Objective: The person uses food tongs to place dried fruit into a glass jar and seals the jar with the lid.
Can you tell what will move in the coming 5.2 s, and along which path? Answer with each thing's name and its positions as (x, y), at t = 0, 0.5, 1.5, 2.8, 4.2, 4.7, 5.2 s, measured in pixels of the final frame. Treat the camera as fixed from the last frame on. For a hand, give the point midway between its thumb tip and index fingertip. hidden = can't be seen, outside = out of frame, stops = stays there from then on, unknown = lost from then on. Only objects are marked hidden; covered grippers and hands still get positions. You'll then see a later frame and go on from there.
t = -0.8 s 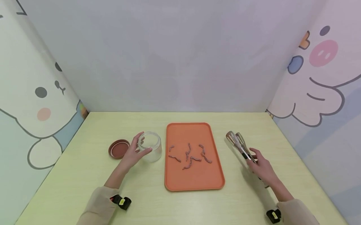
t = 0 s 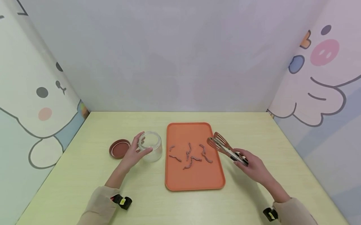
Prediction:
metal food tongs: (234, 155) (226, 156) (225, 158) (210, 139) (174, 142) (189, 139) (208, 142)
dried fruit strip: (202, 148) (202, 148) (203, 148) (188, 131) (153, 141) hidden hidden
right hand: (236, 158) (227, 159) (225, 161) (209, 143) (174, 146) (190, 142) (208, 145)

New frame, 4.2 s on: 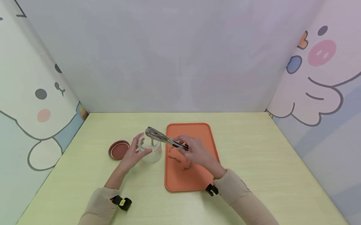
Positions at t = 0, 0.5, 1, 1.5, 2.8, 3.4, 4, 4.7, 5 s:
metal food tongs: (174, 142) (189, 139) (208, 142) (211, 153) (202, 165) (198, 165) (199, 163) (208, 151) (208, 143)
dried fruit strip: (175, 159) (175, 159) (175, 159) (175, 159) (175, 159) (175, 159) (174, 159) (181, 141) (180, 132)
right hand: (174, 146) (189, 143) (207, 145) (212, 157) (202, 169) (200, 168) (201, 168) (209, 155) (209, 147)

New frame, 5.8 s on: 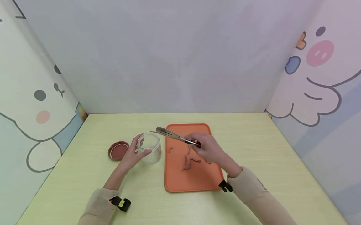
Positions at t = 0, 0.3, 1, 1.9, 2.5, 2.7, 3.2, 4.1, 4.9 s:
metal food tongs: (186, 141) (179, 143) (194, 140) (213, 152) (209, 156) (207, 155) (207, 155) (206, 155) (211, 141)
dried fruit strip: (155, 132) (149, 136) hidden hidden hidden hidden hidden hidden hidden
dried fruit strip: (189, 150) (189, 150) (189, 150) (189, 150) (189, 150) (189, 150) (189, 150) (189, 150) (190, 134)
right hand: (187, 144) (180, 146) (194, 143) (213, 156) (208, 160) (208, 159) (207, 159) (207, 159) (211, 144)

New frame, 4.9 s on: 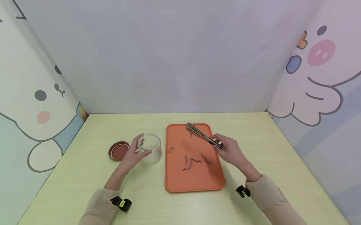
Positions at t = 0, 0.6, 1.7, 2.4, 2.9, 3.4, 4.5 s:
metal food tongs: (212, 141) (199, 139) (174, 141) (181, 140) (196, 138) (200, 144) (197, 148)
dried fruit strip: (191, 134) (178, 133) (153, 137) hidden hidden hidden hidden
right hand: (211, 144) (199, 143) (175, 144) (181, 143) (196, 142) (200, 148) (197, 150)

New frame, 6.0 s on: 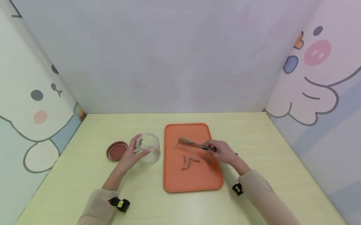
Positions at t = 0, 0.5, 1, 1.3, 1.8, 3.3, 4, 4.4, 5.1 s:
metal food tongs: (205, 147) (211, 143) (207, 138) (200, 137) (184, 138) (201, 143) (216, 149) (226, 156) (231, 163)
short dried fruit strip: (177, 144) (181, 139) (176, 133) (168, 131) (151, 135) hidden hidden hidden hidden
right hand: (206, 150) (211, 147) (208, 141) (200, 140) (184, 141) (200, 146) (215, 152) (225, 160) (233, 168)

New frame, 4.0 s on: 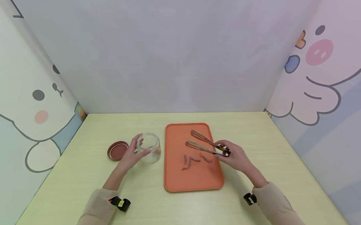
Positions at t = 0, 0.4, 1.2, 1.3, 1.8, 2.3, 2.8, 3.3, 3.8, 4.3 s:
metal food tongs: (217, 149) (227, 156) (232, 163) (232, 163) (231, 165) (231, 164) (229, 156) (221, 146) (207, 139) (196, 138)
dried fruit strip: (205, 159) (205, 159) (205, 159) (205, 159) (203, 158) (203, 156) (200, 147) (190, 138) (175, 134) (164, 134)
right hand: (216, 152) (226, 160) (234, 169) (234, 168) (232, 169) (232, 168) (229, 160) (221, 150) (207, 144) (196, 143)

